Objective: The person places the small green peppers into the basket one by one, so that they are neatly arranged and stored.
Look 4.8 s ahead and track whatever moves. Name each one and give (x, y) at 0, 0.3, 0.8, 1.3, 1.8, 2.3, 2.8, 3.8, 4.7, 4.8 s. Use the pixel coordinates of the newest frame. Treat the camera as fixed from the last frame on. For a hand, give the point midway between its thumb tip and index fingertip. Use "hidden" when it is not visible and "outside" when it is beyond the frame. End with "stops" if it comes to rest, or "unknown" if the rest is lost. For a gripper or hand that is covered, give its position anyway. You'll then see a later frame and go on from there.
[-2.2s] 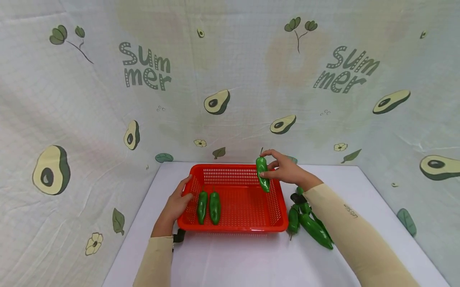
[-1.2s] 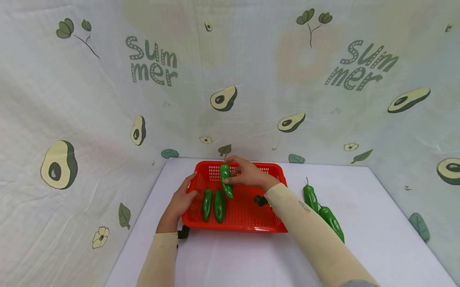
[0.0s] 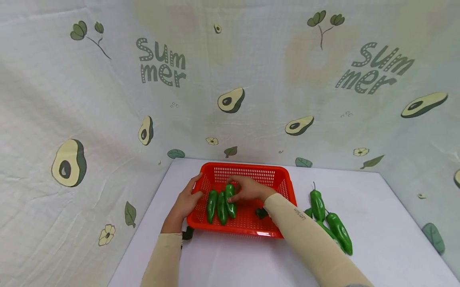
right hand: (228, 195) (229, 198) (230, 198) (230, 199) (230, 200) (231, 200) (231, 199) (235, 189) (317, 203) (324, 207)

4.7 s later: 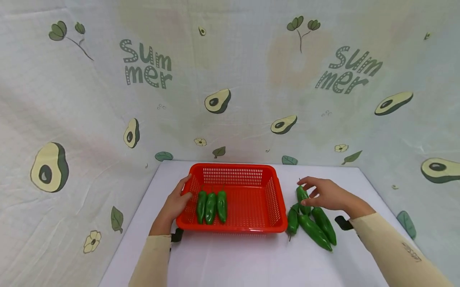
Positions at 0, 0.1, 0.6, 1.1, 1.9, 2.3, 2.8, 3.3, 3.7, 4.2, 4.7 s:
green pepper: (325, 225) (325, 225) (325, 225) (327, 226) (327, 228) (326, 229) (327, 229) (327, 227) (328, 221) (319, 203) (296, 190)
right hand: (301, 197) (308, 201) (324, 213) (323, 217) (322, 219) (324, 220) (326, 219) (326, 217) (328, 211) (319, 193) (295, 180)

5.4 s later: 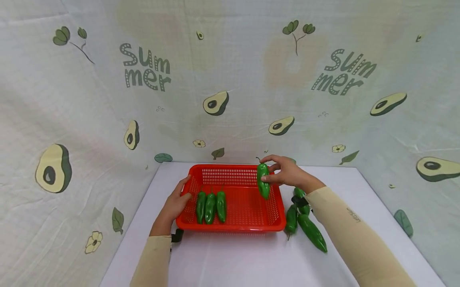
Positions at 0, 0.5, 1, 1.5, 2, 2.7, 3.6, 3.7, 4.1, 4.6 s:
green pepper: (264, 181) (239, 185) (226, 191) (227, 200) (229, 206) stops
right hand: (262, 173) (238, 178) (224, 184) (226, 193) (227, 199) (228, 202) (229, 202) (230, 202) (228, 200) (234, 189)

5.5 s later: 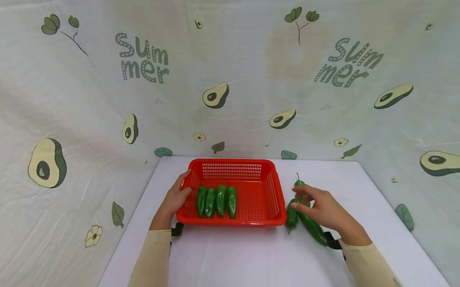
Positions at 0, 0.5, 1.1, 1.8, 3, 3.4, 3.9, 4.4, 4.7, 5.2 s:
right hand: (295, 202) (312, 216) stops

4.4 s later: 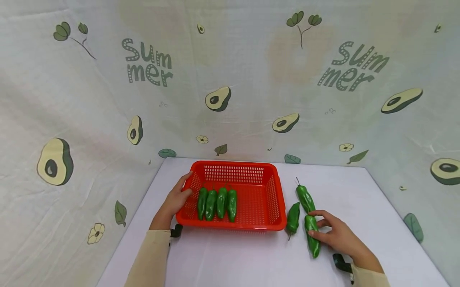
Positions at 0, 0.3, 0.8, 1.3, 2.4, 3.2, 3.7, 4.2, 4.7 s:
green pepper: (312, 236) (311, 235) (310, 233) (309, 219) (274, 186) (237, 184) (231, 189) (235, 193) (236, 196)
right hand: (312, 227) (311, 226) (312, 225) (310, 210) (274, 178) (235, 176) (229, 181) (232, 185) (234, 189)

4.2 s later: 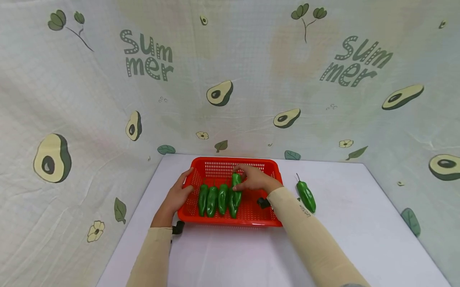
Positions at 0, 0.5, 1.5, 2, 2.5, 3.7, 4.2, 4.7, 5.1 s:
green pepper: (236, 190) (238, 193) (241, 200) stops
right hand: (234, 182) (236, 186) (240, 194) (241, 194) (240, 195) (276, 185) (300, 202) (301, 209) (301, 210)

